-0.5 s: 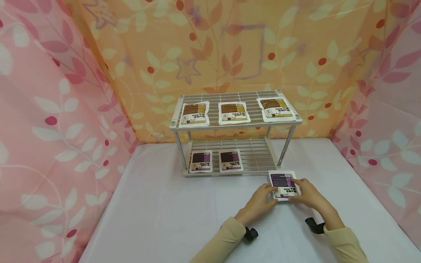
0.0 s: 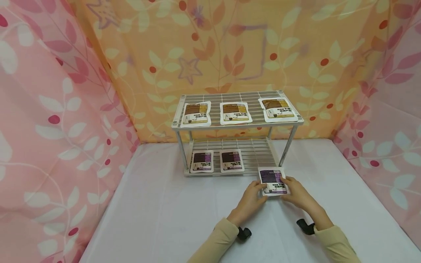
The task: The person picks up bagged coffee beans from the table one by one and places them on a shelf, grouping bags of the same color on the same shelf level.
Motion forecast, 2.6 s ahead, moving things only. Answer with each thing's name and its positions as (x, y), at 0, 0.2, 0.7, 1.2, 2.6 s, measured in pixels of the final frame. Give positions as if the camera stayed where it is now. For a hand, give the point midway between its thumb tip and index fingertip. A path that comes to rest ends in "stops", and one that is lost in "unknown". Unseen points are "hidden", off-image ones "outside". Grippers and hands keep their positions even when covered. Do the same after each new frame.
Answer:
purple and white coffee bean bag: (273, 181) (269, 178) (263, 171) (262, 164) (261, 160)
left hand: (268, 191) (263, 188) (258, 181) (258, 173) (256, 167)
right hand: (281, 189) (278, 186) (271, 178) (270, 170) (265, 166)

